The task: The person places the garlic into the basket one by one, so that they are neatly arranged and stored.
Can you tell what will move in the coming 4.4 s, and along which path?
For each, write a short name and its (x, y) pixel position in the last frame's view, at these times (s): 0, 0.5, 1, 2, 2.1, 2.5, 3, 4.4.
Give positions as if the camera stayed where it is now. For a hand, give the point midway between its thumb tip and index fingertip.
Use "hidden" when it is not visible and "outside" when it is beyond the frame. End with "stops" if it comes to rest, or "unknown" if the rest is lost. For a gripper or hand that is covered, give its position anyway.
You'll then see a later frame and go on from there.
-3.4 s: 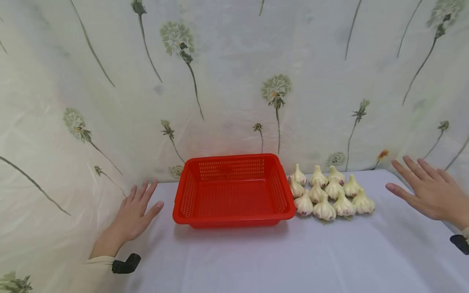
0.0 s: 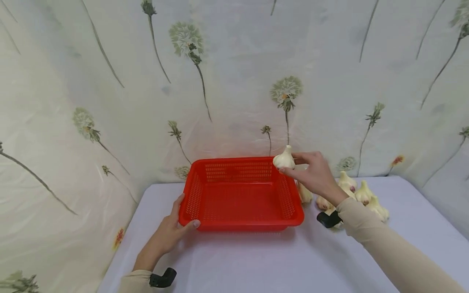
white garlic bulb: (284, 160) (259, 150) (237, 157) (221, 174) (221, 175) (214, 178) (214, 180) (209, 182)
right hand: (291, 162) (266, 152) (245, 159) (230, 173) (230, 174) (224, 178) (224, 181) (219, 181)

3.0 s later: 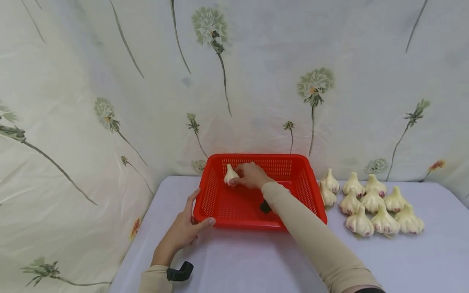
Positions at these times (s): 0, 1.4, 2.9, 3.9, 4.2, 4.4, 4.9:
right hand: (241, 178) (236, 178) (293, 165) (360, 209) (362, 219) (360, 219) (360, 223)

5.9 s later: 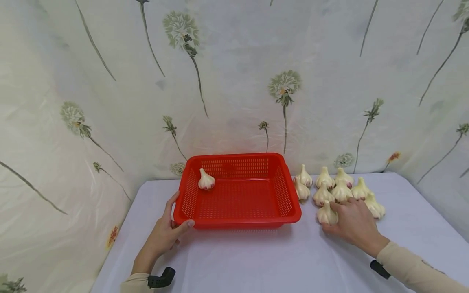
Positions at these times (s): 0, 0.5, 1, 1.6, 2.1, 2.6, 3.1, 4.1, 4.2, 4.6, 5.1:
white garlic bulb: (328, 215) (328, 215) (329, 210) (321, 180) (295, 166) (270, 161) (251, 158) (230, 173) (228, 174) (225, 178) (224, 180)
right hand: (333, 214) (334, 216) (335, 214) (327, 182) (301, 165) (277, 162) (258, 160) (238, 173) (236, 173) (234, 175) (233, 178)

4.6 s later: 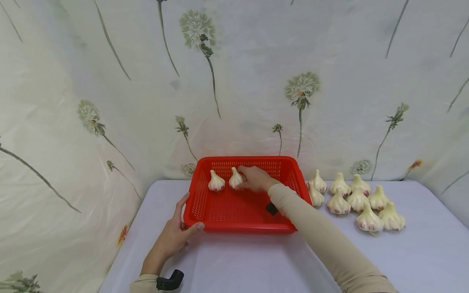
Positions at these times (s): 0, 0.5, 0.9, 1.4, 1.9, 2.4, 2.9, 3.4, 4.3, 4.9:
right hand: (245, 178) (243, 180) (242, 181) (241, 180) (242, 181) (243, 182) (243, 182) (255, 177) (336, 183) (371, 212)

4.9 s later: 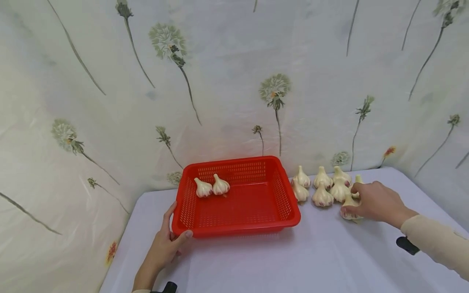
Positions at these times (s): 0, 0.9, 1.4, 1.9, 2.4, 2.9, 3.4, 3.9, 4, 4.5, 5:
white garlic bulb: (351, 209) (348, 213) (348, 217) (347, 216) (349, 206) (330, 187) (307, 172) (281, 164) (275, 162) (254, 163) (246, 171)
right hand: (352, 202) (352, 215) (352, 214) (352, 216) (354, 208) (335, 190) (312, 173) (287, 163) (282, 161) (260, 163) (253, 170)

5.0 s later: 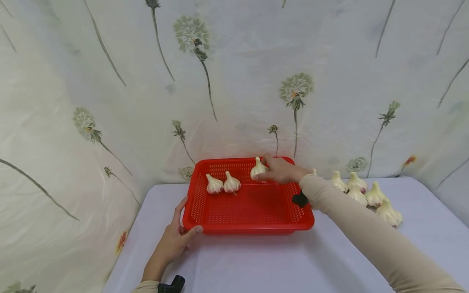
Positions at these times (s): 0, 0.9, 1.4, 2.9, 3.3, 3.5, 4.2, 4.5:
white garlic bulb: (259, 171) (254, 183) stops
right hand: (266, 170) (262, 181) (262, 181) (261, 183) (261, 182) (261, 181) (280, 155) (303, 148)

